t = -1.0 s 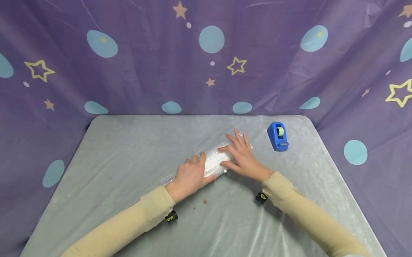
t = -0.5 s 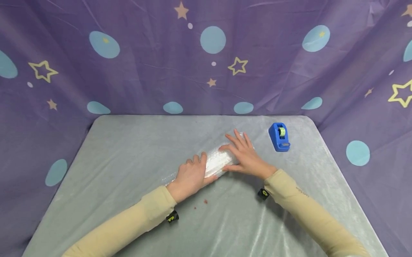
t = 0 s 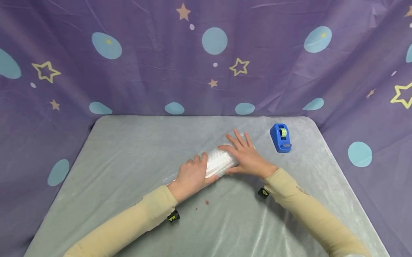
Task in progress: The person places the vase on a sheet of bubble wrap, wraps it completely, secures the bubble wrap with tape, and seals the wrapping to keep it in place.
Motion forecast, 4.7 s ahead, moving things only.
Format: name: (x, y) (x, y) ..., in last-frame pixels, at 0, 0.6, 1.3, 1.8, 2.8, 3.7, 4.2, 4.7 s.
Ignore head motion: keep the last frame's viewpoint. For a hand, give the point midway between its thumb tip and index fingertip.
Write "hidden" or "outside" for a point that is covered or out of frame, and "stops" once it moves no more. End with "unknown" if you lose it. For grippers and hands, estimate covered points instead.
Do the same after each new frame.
bubble-wrapped white vase: (210, 165) (211, 165) (210, 168) (211, 168) (210, 171) (212, 173) stops
left hand: (207, 165) (207, 165) (191, 165) (189, 171) (196, 174) (200, 176) (202, 176) (204, 175)
right hand: (218, 160) (230, 150) (247, 157) (246, 159) (244, 162) (243, 163) stops

